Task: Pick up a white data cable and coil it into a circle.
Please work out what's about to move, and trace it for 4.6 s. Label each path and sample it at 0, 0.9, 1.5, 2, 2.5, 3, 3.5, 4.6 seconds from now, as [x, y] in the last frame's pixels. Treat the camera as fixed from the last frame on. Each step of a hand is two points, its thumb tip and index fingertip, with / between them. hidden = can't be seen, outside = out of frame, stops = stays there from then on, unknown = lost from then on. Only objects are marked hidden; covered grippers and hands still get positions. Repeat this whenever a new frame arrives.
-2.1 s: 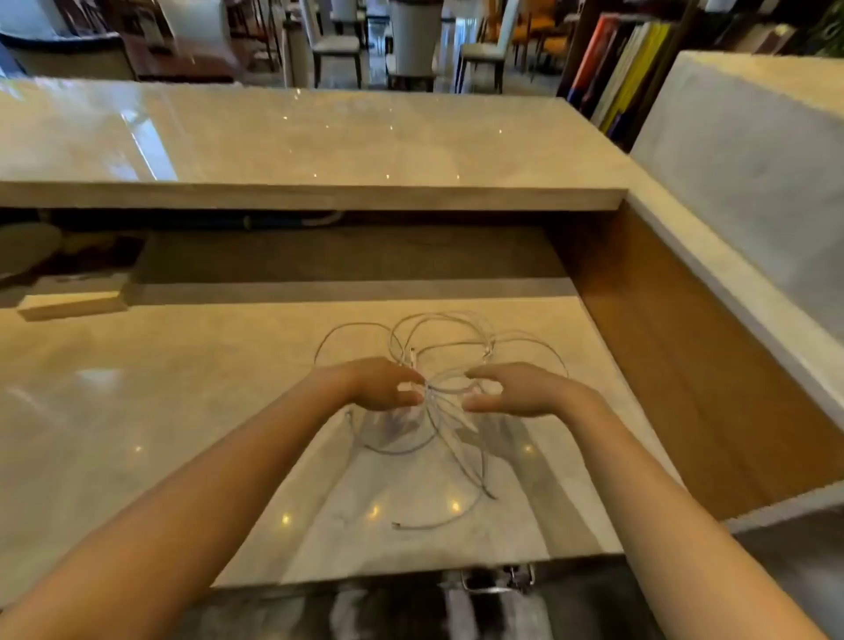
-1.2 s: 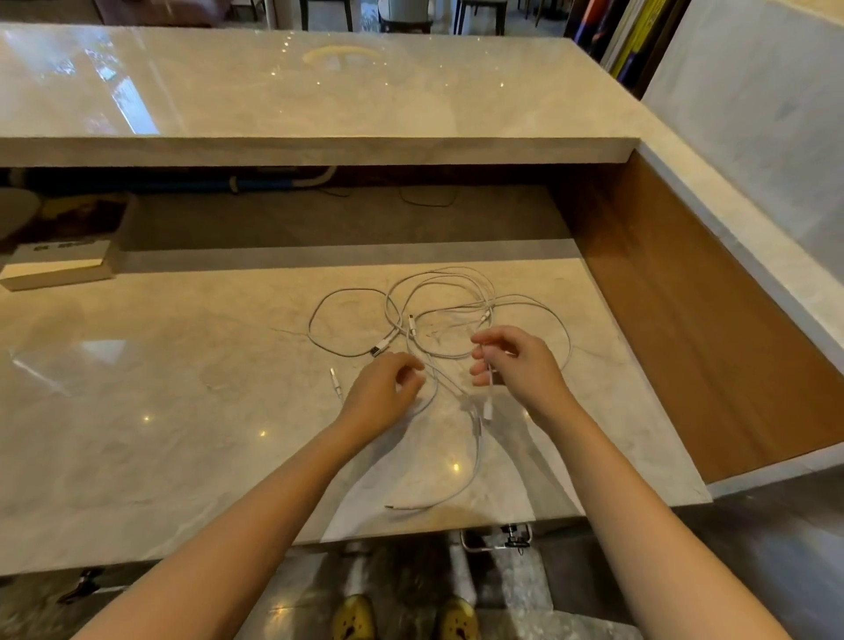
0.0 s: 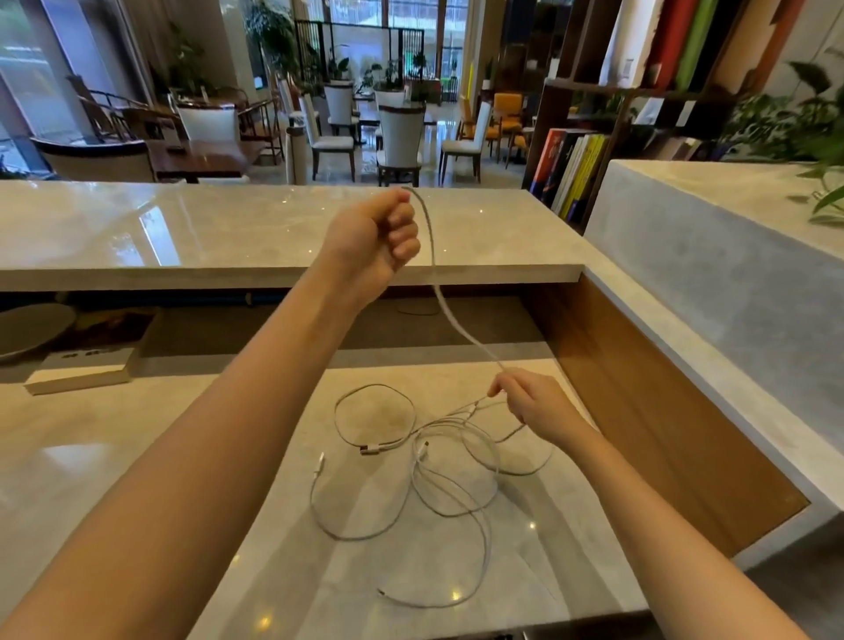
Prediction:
white data cable: [462, 383] [496, 397] [475, 358] [458, 317] [438, 312] [447, 319] [445, 305] [430, 317]
left hand: [400, 193]/[403, 201] [444, 315]/[459, 335] [424, 278]/[433, 296] [400, 259]/[412, 264] [439, 267]/[445, 290] [434, 283]/[441, 298] [418, 278]/[424, 284] [412, 286]/[423, 313]
right hand: [499, 374]/[490, 397] [475, 268]/[466, 272] [472, 291]/[458, 310] [485, 304]/[469, 325] [442, 324]/[441, 329] [466, 273]/[449, 309] [486, 302]/[469, 318] [489, 295]/[498, 303]

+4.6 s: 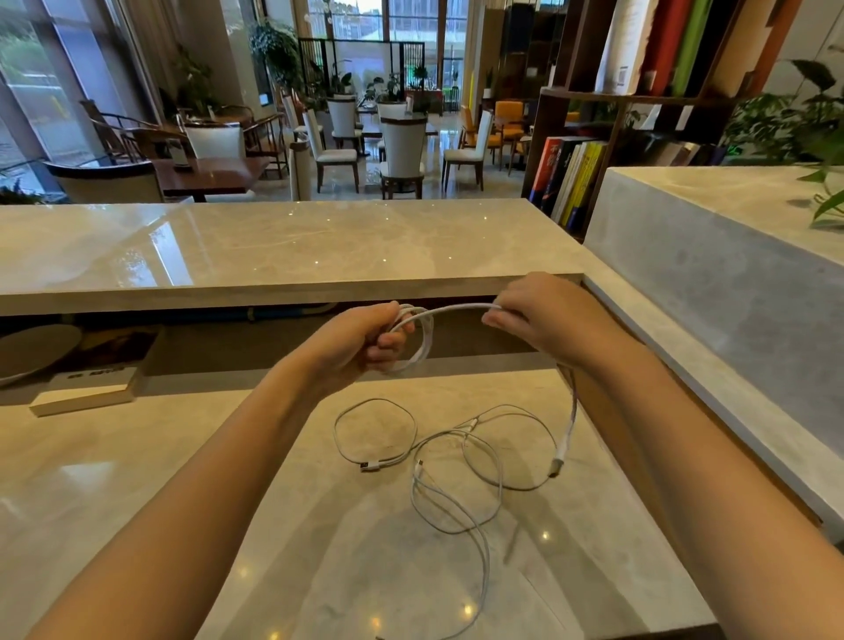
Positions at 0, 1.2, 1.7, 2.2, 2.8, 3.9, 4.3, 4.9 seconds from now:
white data cable: [422, 335] [442, 350] [439, 349] [430, 355] [408, 345] [445, 358] [450, 362] [428, 369]
left hand: [402, 305]/[413, 332] [415, 326]/[428, 346] [407, 324]/[426, 332] [410, 339]/[428, 347] [376, 332]/[394, 335] [414, 341]/[435, 353] [421, 345]/[438, 357] [403, 351]/[415, 347]
right hand: [480, 312]/[490, 319] [451, 342]/[438, 346] [451, 341]/[448, 364] [436, 343]/[437, 350] [461, 381]/[456, 377] [450, 362]/[438, 379] [467, 361]/[461, 372] [449, 353]/[443, 374]

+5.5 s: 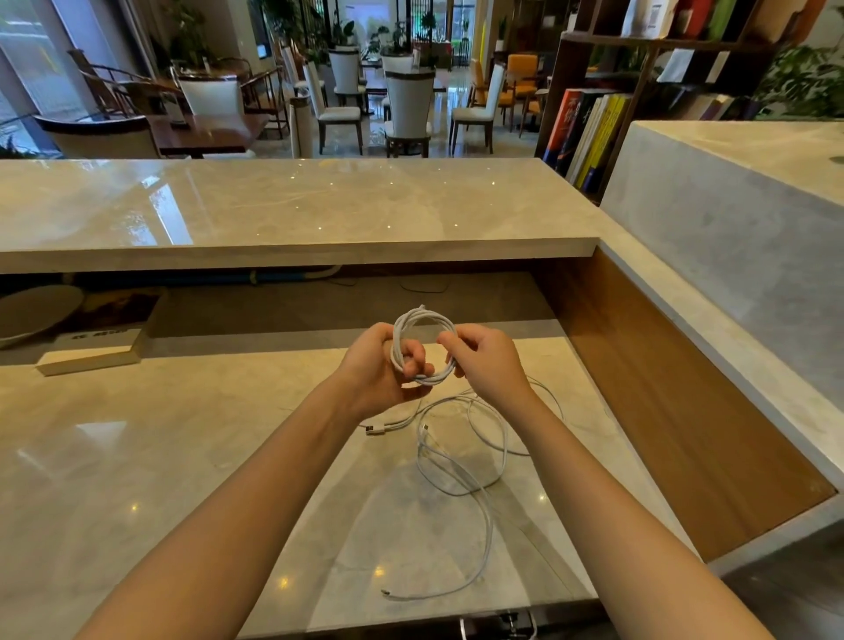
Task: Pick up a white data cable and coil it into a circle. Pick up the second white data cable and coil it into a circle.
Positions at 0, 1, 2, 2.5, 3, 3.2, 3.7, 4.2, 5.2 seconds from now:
white data cable: [423, 346] [439, 369] [337, 426] [294, 465] [296, 468] [299, 467] stops
white data cable: [411, 417] [411, 417] [411, 417] [411, 417] [411, 417] [411, 417] [408, 403] [407, 402] [465, 337]
left hand: [403, 333]/[422, 357] [421, 328]/[430, 356] [321, 421]/[327, 415] [282, 462]/[288, 452] [284, 464]/[287, 462] [281, 460]/[279, 443] [346, 418]/[355, 400] [390, 356]/[387, 367] [386, 218]/[400, 236]
right hand: [443, 332]/[444, 358] [449, 340]/[435, 361] [352, 397]/[358, 416] [319, 436]/[323, 455] [321, 433]/[321, 442] [317, 435]/[319, 446] [398, 423]/[390, 424] [400, 357]/[403, 366] [463, 304]/[461, 329]

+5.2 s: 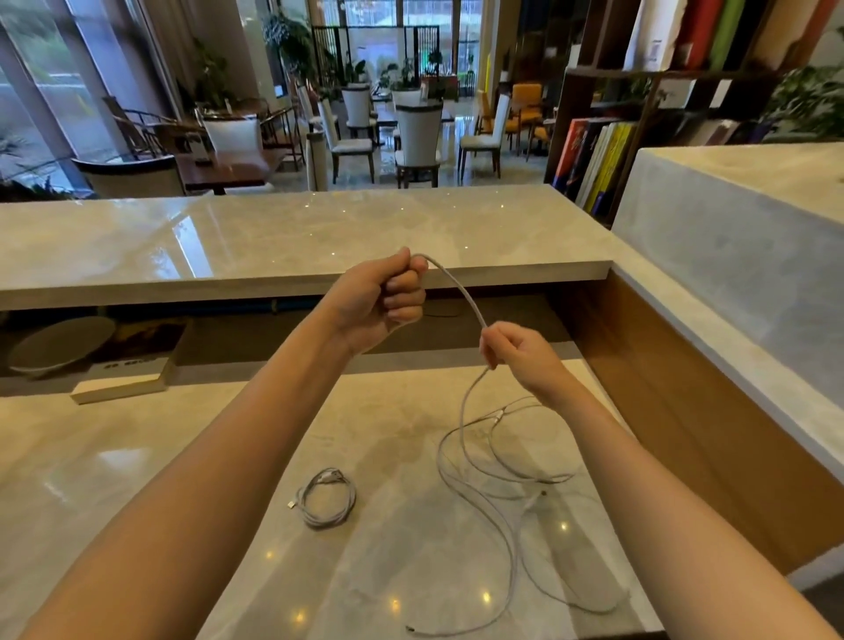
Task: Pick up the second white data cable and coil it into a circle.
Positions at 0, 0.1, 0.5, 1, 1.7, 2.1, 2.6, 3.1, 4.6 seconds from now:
white data cable: [485, 363] [487, 367] [443, 367] [451, 333] [460, 300] [410, 308] [456, 349] [442, 312] [473, 334]
left hand: [408, 251]/[422, 268] [401, 238]/[414, 251] [412, 248]/[442, 253] [433, 310]/[451, 331] [398, 238]/[427, 231] [422, 270]/[429, 251] [450, 315]/[470, 348] [413, 273]/[432, 286] [438, 339]/[458, 357]
right hand: [481, 330]/[480, 355] [483, 348]/[477, 367] [442, 378]/[451, 390] [461, 280]/[452, 277] [485, 352]/[469, 375] [448, 365]/[458, 378] [503, 269]/[494, 268] [494, 347]/[479, 368] [478, 360]/[476, 351]

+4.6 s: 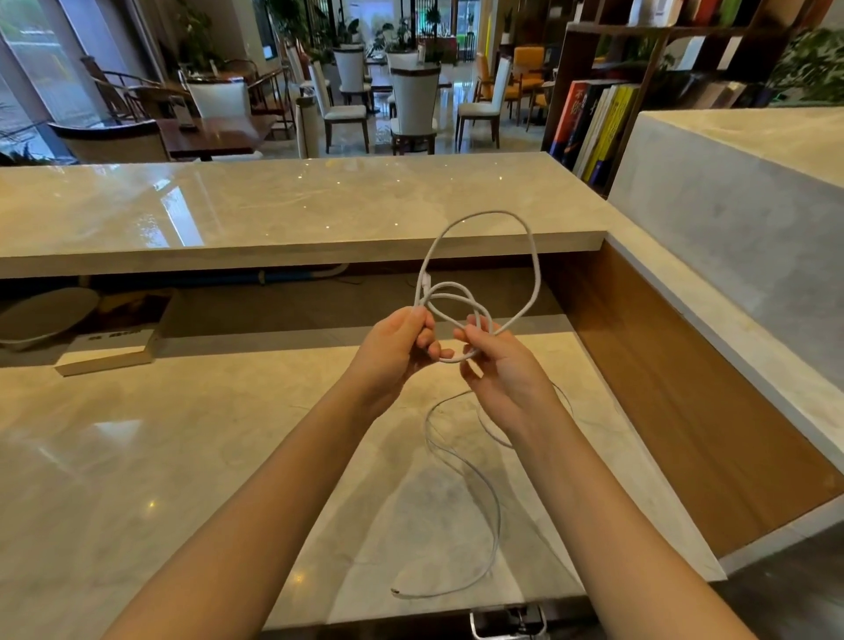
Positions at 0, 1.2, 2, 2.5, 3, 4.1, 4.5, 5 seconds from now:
white data cable: [459, 303] [445, 331] [410, 326] [442, 313] [463, 308] [484, 353] [465, 356] [461, 372]
left hand: [422, 308]/[441, 326] [410, 326]/[428, 334] [365, 296]/[385, 303] [413, 273]/[430, 290] [434, 288]/[447, 294] [474, 323]/[477, 323] [456, 346]/[429, 298] [457, 362]/[453, 304]
right hand: [462, 330]/[461, 320] [475, 313]/[464, 325] [552, 375]/[535, 378] [468, 343]/[464, 344] [477, 312]/[465, 322] [487, 300]/[478, 312] [479, 314]/[474, 322] [464, 337]/[462, 334]

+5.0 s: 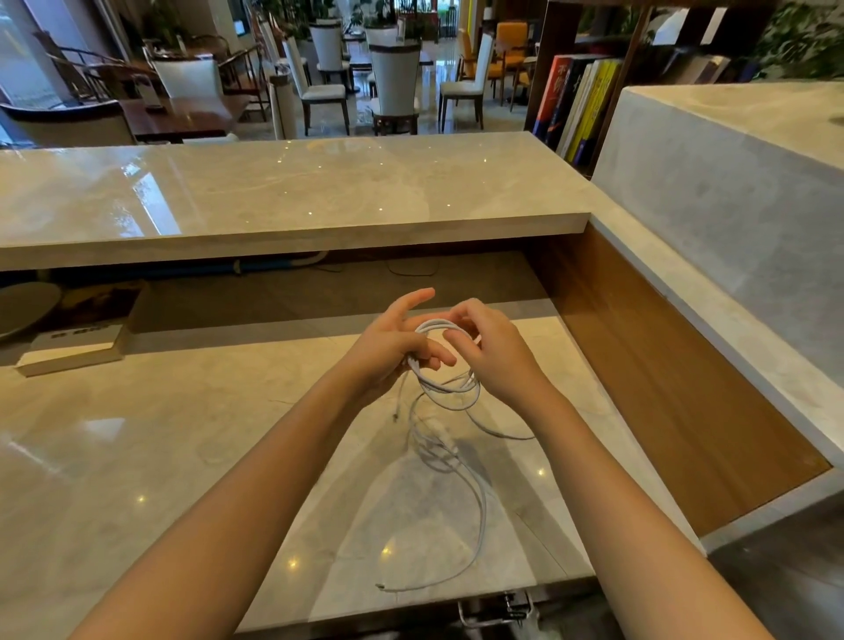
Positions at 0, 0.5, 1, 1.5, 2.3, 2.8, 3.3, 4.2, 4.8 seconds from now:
white data cable: [443, 363] [436, 371] [439, 386] [428, 387] [443, 363] [435, 362] [423, 366] [412, 356] [426, 367]
left hand: [438, 353]/[434, 292] [426, 360]/[444, 305] [431, 349]/[446, 354] [431, 334]/[434, 355] [432, 348]/[435, 374] [422, 334]/[439, 349] [411, 331]/[423, 359] [393, 296]/[414, 341] [402, 329]/[416, 364]
right hand: [445, 326]/[444, 323] [440, 339]/[423, 339] [456, 340]/[445, 341] [443, 351]/[447, 339] [455, 301]/[440, 314] [449, 292]/[446, 316] [449, 299]/[445, 317] [436, 344]/[433, 363] [442, 333]/[425, 313]

